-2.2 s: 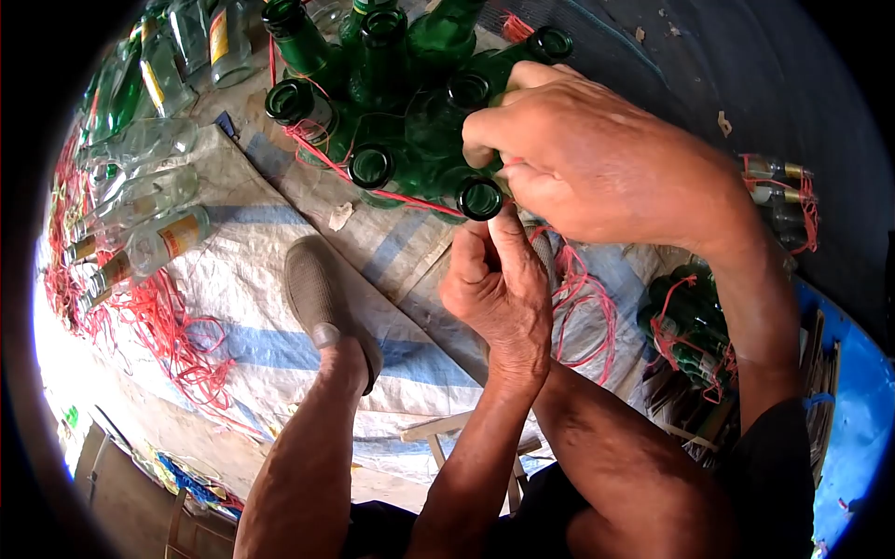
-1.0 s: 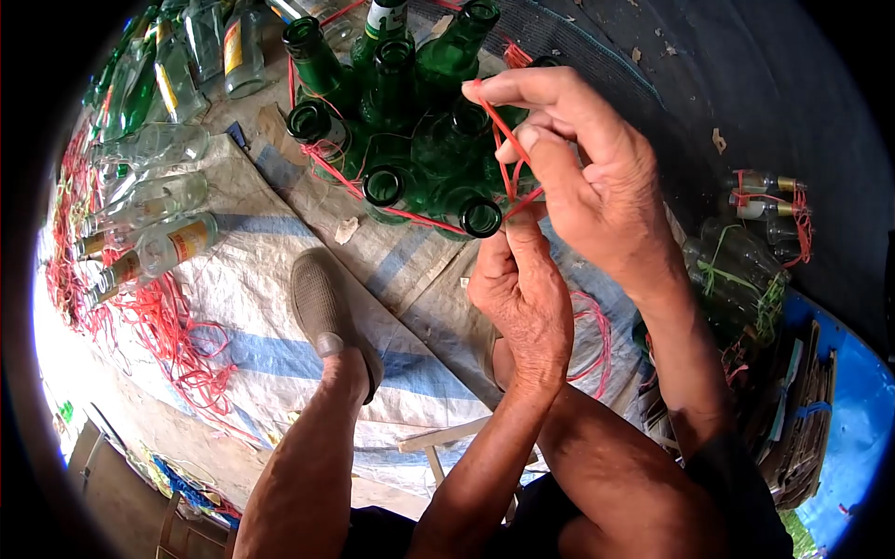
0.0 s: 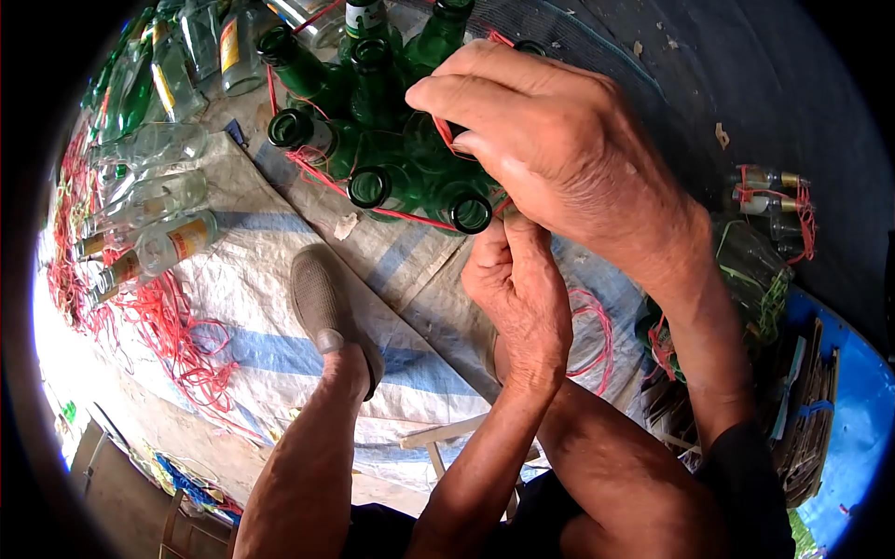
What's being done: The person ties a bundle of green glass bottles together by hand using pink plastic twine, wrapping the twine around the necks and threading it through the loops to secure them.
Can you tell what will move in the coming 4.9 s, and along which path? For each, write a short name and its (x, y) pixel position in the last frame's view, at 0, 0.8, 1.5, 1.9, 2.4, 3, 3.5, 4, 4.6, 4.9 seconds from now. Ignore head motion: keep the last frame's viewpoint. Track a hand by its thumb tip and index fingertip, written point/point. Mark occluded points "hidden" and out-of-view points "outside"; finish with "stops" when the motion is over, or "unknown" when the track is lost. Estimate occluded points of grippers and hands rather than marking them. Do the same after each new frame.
bundle of green glass bottles: (396, 120) (400, 123) (416, 126) (430, 120) (450, 107) (455, 106) (439, 113) (434, 117) (430, 126) (428, 132)
length of pink plastic twine: (450, 143) (439, 141) (503, 187) (503, 198) (533, 209) (475, 267) (465, 268) (456, 248) (449, 242) (452, 236)
left hand: (513, 202)/(537, 248) (520, 204)/(545, 242) (525, 253)/(533, 236) (512, 256)/(520, 244) (517, 254)/(520, 270) (454, 183)/(436, 205) (433, 199)/(446, 181) (430, 215)/(451, 196) (419, 242)/(433, 213) (416, 270)/(430, 242)
right hand: (489, 132)/(444, 100) (466, 127)/(458, 118) (512, 144)/(459, 99) (544, 171)/(484, 101) (534, 188)/(481, 110) (513, 180)/(480, 112) (514, 180)/(477, 107) (505, 182)/(477, 112) (516, 179)/(474, 111) (507, 181)/(476, 112)

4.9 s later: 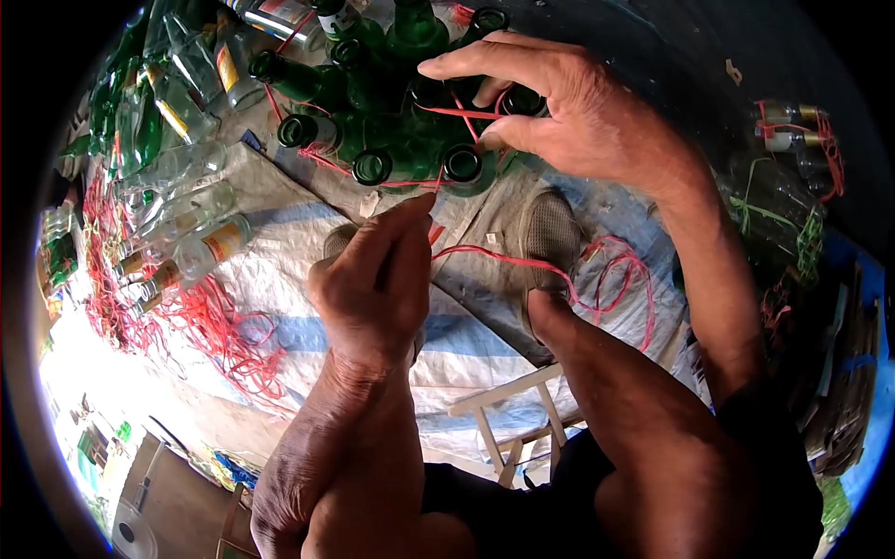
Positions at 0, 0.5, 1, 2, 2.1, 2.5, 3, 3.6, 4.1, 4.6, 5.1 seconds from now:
bundle of green glass bottles: (394, 101) (383, 107) (369, 109) (331, 122) stops
length of pink plastic twine: (439, 187) (445, 178) (446, 168) (431, 168) (428, 167) (419, 160) (427, 147) (431, 123) (423, 118) (418, 119) (419, 131)
left hand: (411, 223)/(419, 195) (435, 196)/(438, 188) (435, 179)/(440, 192) (414, 159)/(432, 199) (413, 160)/(432, 201) (415, 165)/(432, 198) (417, 166)/(438, 198) (424, 165)/(451, 185) (422, 163)/(453, 181) (422, 166)/(456, 184) (415, 175)/(444, 193)
right hand: (484, 129)/(432, 74) (499, 122)/(428, 71) (494, 103)/(414, 69) (448, 118)/(438, 144) (440, 115)/(430, 141) (429, 108)/(421, 128) (440, 82)/(438, 94) (444, 59)/(452, 58) (417, 56)/(432, 44) (405, 56)/(422, 42) (431, 43)/(444, 39)

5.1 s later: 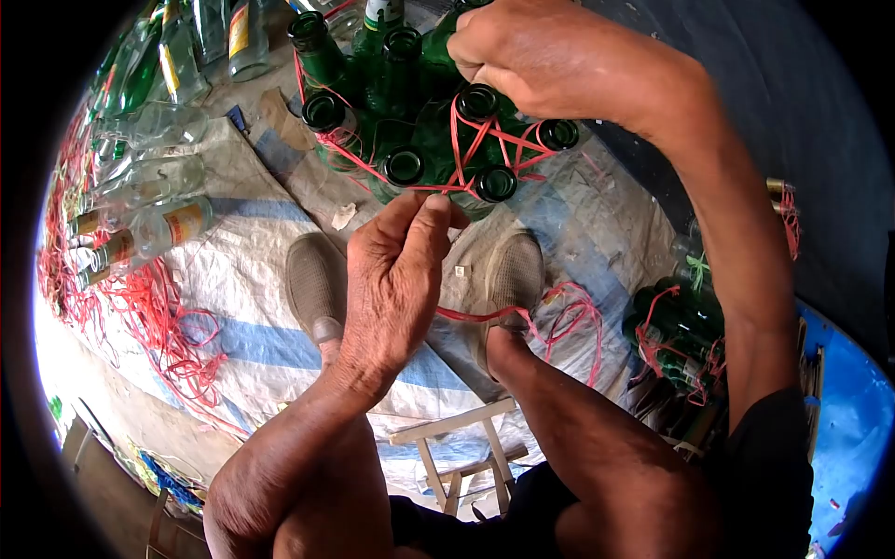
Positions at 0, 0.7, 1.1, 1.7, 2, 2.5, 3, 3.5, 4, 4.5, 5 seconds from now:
length of pink plastic twine: (459, 154) (433, 190) (423, 193) (446, 175) (410, 233) (403, 244) (379, 177) (371, 186) (377, 184) (373, 178) (368, 169)
left hand: (441, 198)/(459, 222) (417, 208)/(422, 232) (405, 216)/(399, 231) (411, 157)/(406, 151) (395, 129)/(388, 127) (363, 160)/(366, 152) (354, 182)/(353, 168) (348, 207)/(349, 195) (366, 197)/(364, 192) (367, 180)/(366, 186) (364, 154)/(365, 181)
right hand: (501, 70)/(514, 71) (481, 182)/(465, 92) (483, 167)/(474, 118) (486, 170)/(491, 150) (488, 169)/(489, 141) (489, 169)/(483, 132) (484, 181)/(460, 116) (481, 180)/(456, 111) (474, 178)/(447, 113) (416, 146)/(386, 152) (421, 149)/(380, 150)

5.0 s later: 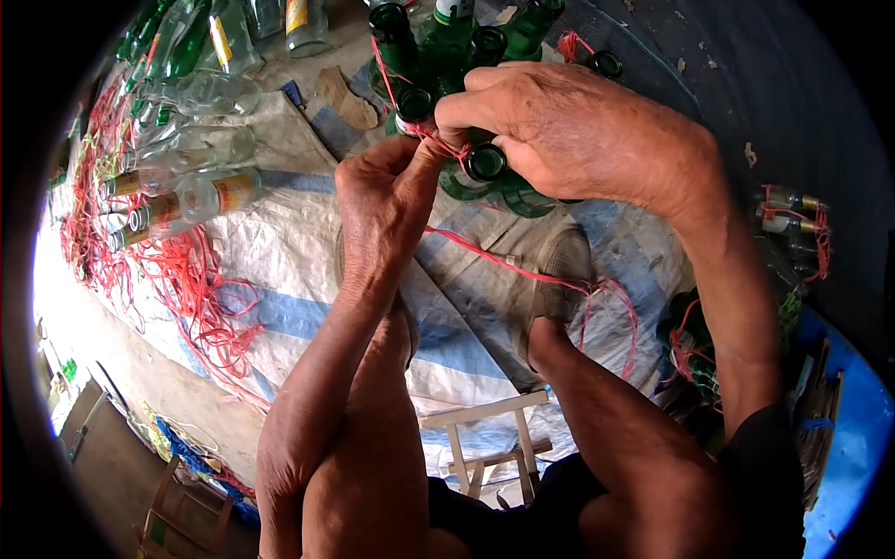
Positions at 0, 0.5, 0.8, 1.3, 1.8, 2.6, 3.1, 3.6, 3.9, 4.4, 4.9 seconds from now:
bundle of green glass bottles: (482, 77) (482, 77) (482, 77) (482, 77) (482, 77) (482, 77) (518, 83) (523, 84) (529, 92) (547, 118) (559, 134)
length of pink plastic twine: (450, 148) (484, 142) (497, 134) (510, 128) stops
left hand: (447, 133)/(440, 160) (448, 137)/(445, 157) (459, 136)/(458, 137) (453, 147)/(457, 141) (454, 146)/(456, 140) (408, 142)/(398, 108) (407, 132)/(402, 79) (399, 131)/(403, 83) (412, 152)/(414, 104) (510, 234)/(508, 184) (508, 245)/(510, 197)
right hand: (507, 135)/(465, 131) (535, 112)/(532, 109) (561, 107)/(568, 101) (590, 108)/(612, 105) (586, 86)/(596, 85) (566, 203)/(589, 166) (556, 202)/(584, 162) (556, 203)/(580, 166) (579, 199)/(598, 160) (642, 170)/(649, 135) (609, 215)/(615, 170)

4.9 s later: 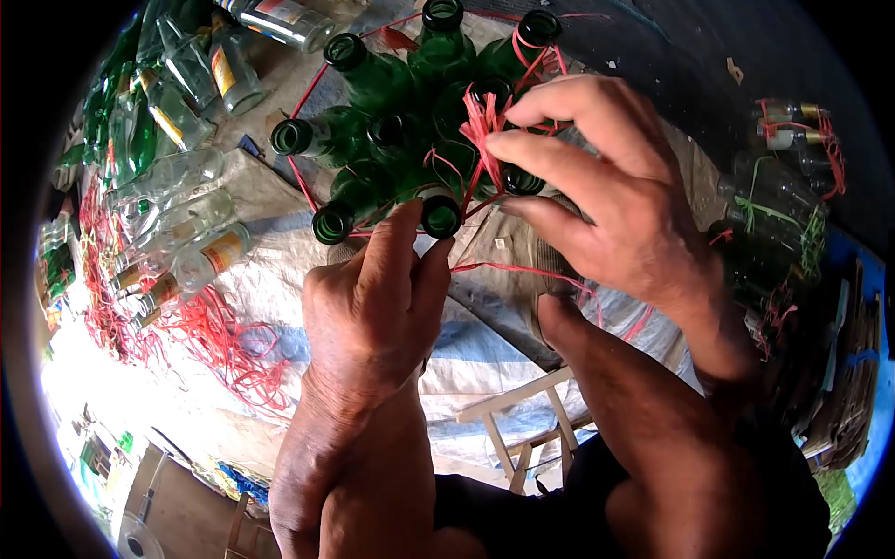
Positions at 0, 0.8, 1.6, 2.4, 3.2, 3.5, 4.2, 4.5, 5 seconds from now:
bundle of green glass bottles: (420, 129) (422, 117) (422, 119) (414, 128) (404, 131) (399, 132) (369, 138) stops
length of pink plastic twine: (478, 189) (457, 208) (446, 217) (420, 266) (400, 229) (403, 229) (407, 217) stops
left hand: (440, 250)/(420, 203) (430, 196)/(429, 185) (400, 188)/(400, 184) (380, 220)/(389, 193) (377, 254)/(376, 238) (385, 253)/(383, 241) (396, 234)/(394, 230) (397, 229)/(398, 229) (382, 211)/(391, 223)
right hand: (537, 186)/(512, 139) (500, 201)/(486, 186) (496, 198)/(488, 183) (487, 184)/(491, 182) (514, 192)/(471, 121) (501, 177)/(476, 115) (466, 175)/(409, 170) (423, 186)/(390, 200) (436, 197)/(379, 212)

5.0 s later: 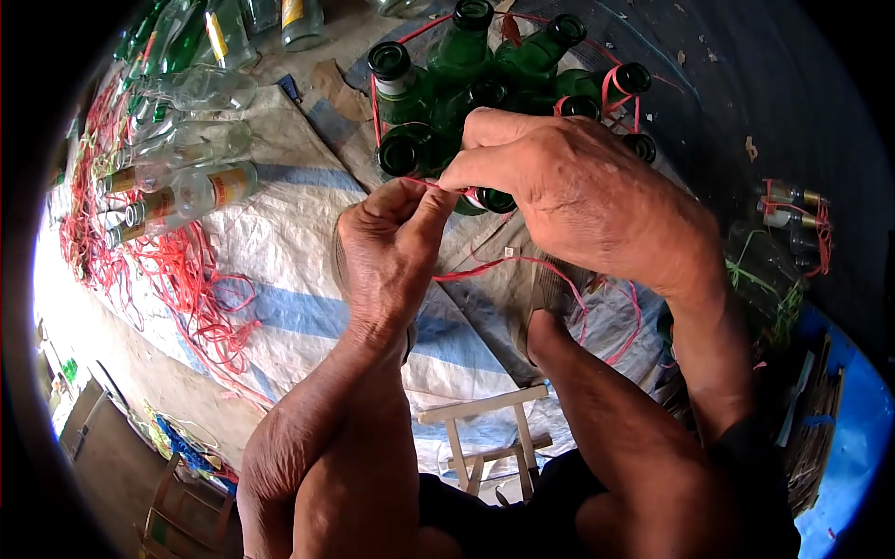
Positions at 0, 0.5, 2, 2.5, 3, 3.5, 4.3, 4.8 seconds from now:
length of pink plastic twine: (461, 193) (457, 190) (482, 155) (486, 131) (478, 128) (475, 129) (474, 131) (469, 143)
left hand: (448, 183)/(448, 198) (446, 179)/(446, 194) (463, 190)/(466, 200) (461, 189)/(468, 193) (456, 181)/(470, 190) (457, 187)/(461, 190) (463, 184)/(466, 188) (435, 199)/(445, 206)
right hand: (525, 183)/(463, 179) (514, 168)/(460, 170) (534, 101)/(568, 101) (523, 67)/(539, 65) (507, 54)/(512, 50) (498, 54)/(505, 44) (494, 57)/(494, 61) (503, 64)/(494, 67)

